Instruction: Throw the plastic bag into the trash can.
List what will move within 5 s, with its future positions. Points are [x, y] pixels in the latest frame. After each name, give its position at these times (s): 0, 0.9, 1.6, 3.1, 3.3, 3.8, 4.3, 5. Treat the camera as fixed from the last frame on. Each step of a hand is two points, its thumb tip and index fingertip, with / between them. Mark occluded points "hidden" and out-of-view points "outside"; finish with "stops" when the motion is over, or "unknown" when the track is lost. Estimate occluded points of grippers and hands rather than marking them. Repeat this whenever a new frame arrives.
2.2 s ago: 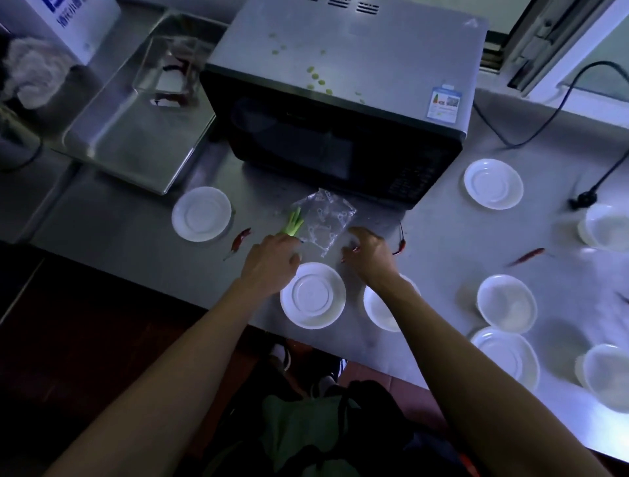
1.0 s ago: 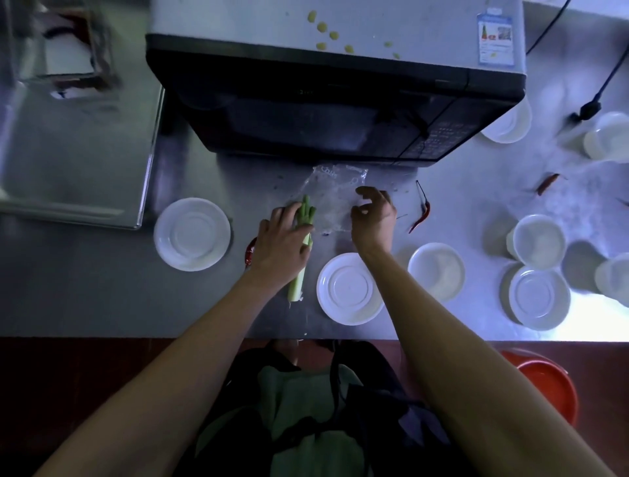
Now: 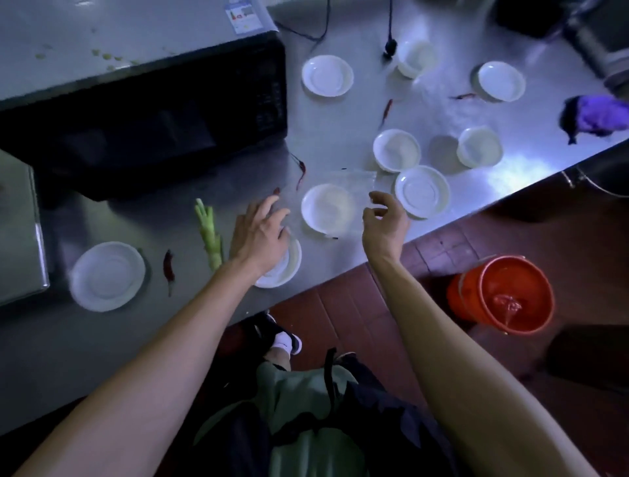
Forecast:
clear plastic bag: [351, 200] [561, 332] [583, 328] [574, 306] [550, 302] [521, 297] [503, 298] [503, 298]
left hand: [283, 230]/[285, 215] [503, 307]/[509, 286] [543, 286]/[545, 274] [560, 273]/[556, 270] [544, 278]/[541, 275] [510, 277]/[510, 275] [499, 278]/[503, 278] [535, 286]/[535, 281]
right hand: [372, 213]/[370, 198] [593, 359]/[598, 344] [614, 354]/[619, 339] [597, 315]/[603, 310] [570, 310]/[576, 304] [538, 305]/[543, 297] [509, 296]/[512, 292] [542, 297]/[541, 294]

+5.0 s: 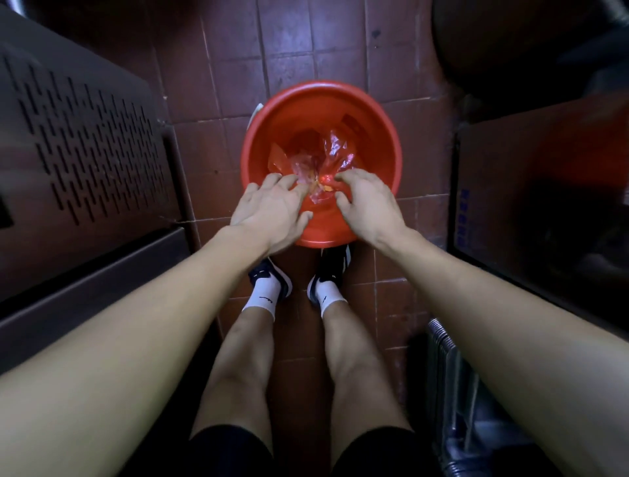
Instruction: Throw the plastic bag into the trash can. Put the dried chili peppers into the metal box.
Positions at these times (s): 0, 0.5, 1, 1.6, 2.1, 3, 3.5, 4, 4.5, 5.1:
left hand: [311, 210]/[305, 180] [288, 271]/[261, 207] outside outside outside outside outside outside outside outside
right hand: [340, 192]/[336, 175] [321, 246]/[317, 199] unknown

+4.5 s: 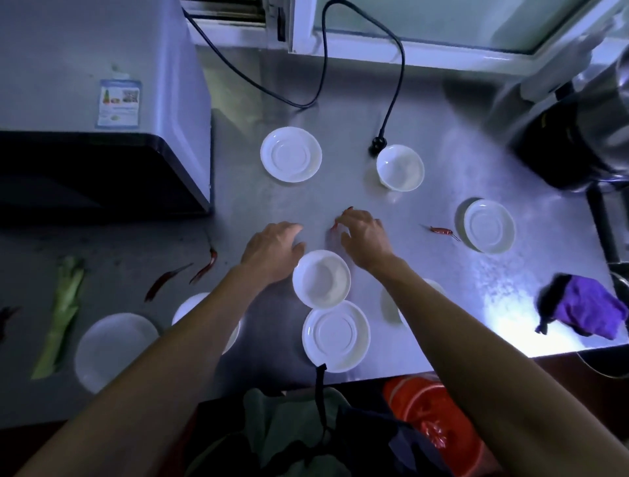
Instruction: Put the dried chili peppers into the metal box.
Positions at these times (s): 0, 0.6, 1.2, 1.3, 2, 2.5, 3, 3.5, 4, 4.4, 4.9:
dried red chili pepper: [337, 222] [338, 223] [271, 216] [258, 224] [243, 238] [238, 252] [205, 293] [75, 363] outside outside outside
dried red chili pepper: [206, 267] [206, 267] [209, 261] [209, 261] [212, 255] [201, 268] [162, 323] [29, 407] outside outside outside
left hand: [301, 242]/[299, 225] [303, 248]/[299, 245] [241, 252]/[240, 241] [222, 256]/[225, 248] [204, 259]/[207, 258] [192, 269]/[193, 275] [151, 337]/[156, 335] [16, 428]/[20, 420] outside outside outside
right hand: [347, 233]/[338, 225] [353, 223]/[345, 222] [282, 220]/[280, 218] [268, 228]/[265, 225] [251, 244]/[247, 241] [247, 257]/[242, 254] [214, 300]/[208, 298] [80, 371]/[72, 368] outside outside outside

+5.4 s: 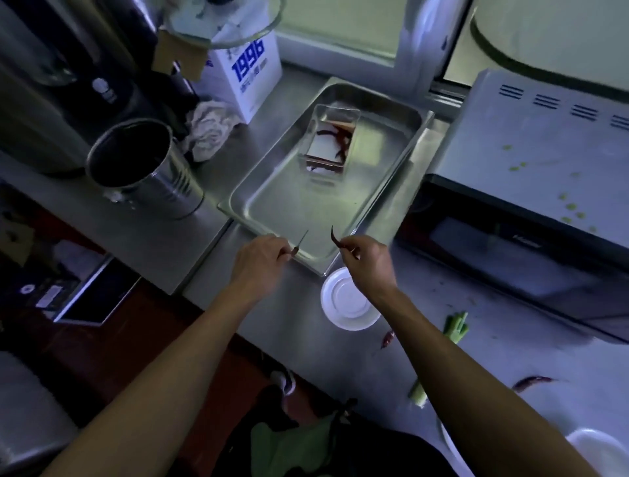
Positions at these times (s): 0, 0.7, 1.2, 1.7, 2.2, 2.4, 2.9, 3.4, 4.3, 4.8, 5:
dried red chili pepper: [339, 244] [343, 193] [352, 170] [342, 154] [321, 140] [318, 148] stops
dried red chili pepper: [294, 251] [311, 157] [327, 140] hidden hidden hidden hidden hidden hidden hidden hidden
dried red chili pepper: [388, 338] [388, 338] [388, 338] [388, 338] [388, 338] [388, 338] [388, 338] [388, 338] [388, 338] [397, 340] [401, 341]
left hand: [286, 257]/[286, 258] [306, 160]/[306, 159] [323, 143]/[323, 143] [300, 144]/[305, 140] [293, 147]/[298, 147] [294, 146]/[299, 146] [307, 182]/[314, 177] [339, 274]/[347, 268] [365, 372]/[377, 355] [398, 339]/[400, 336] [399, 335]/[403, 337]
right hand: [346, 251]/[340, 247] [341, 191]/[340, 187] [347, 165]/[348, 162] [338, 146]/[339, 145] [324, 135]/[322, 133] [323, 138]/[324, 135] [335, 190]/[340, 184] [375, 311]/[380, 303] [390, 442]/[400, 428] [442, 412]/[445, 398] [450, 407]/[450, 393]

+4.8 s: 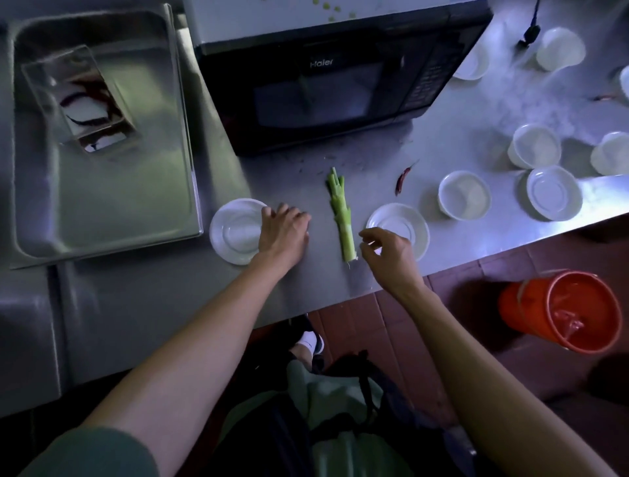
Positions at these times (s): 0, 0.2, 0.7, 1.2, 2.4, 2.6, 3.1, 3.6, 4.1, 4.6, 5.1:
dried red chili pepper: [307, 230] [309, 228] [315, 213] [361, 179] [317, 176] [270, 181] [138, 165] [59, 116] [75, 101] hidden hidden
dried red chili pepper: [401, 180] [401, 180] [401, 180] [399, 176] [335, 170] [297, 177] [196, 169] [142, 132] [137, 113] [132, 101] [75, 91]
left hand: [304, 228]/[305, 225] [303, 225]/[308, 224] [311, 214]/[307, 213] [353, 187]/[355, 184] [309, 186]/[314, 180] [264, 188]/[272, 183] [138, 175]/[148, 167] [63, 125]/[71, 117] [75, 109]/[87, 103] [78, 109]/[86, 103] [51, 129]/[57, 123]
right hand: [368, 246]/[363, 236] [370, 239]/[364, 231] [388, 205]/[379, 197] [412, 181]/[408, 180] [347, 170]/[343, 168] [310, 177]/[301, 173] [204, 170]/[197, 163] [146, 133]/[138, 126] [136, 111]/[130, 108] [130, 102]/[122, 96] [79, 88]/[68, 84]

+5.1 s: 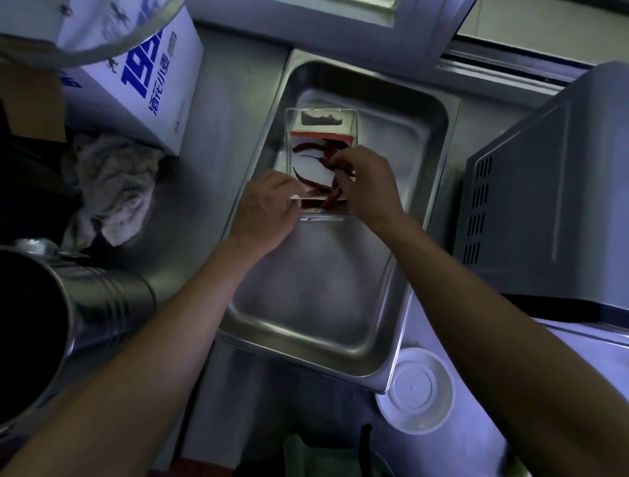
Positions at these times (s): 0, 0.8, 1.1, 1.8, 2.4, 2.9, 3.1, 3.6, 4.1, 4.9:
left hand: [293, 201]/[300, 196] [331, 259]/[330, 235] [374, 319]/[375, 294] outside outside outside outside outside outside outside
right hand: [342, 172]/[332, 162] [379, 260]/[378, 238] [423, 341]/[420, 316] outside outside outside outside outside outside outside

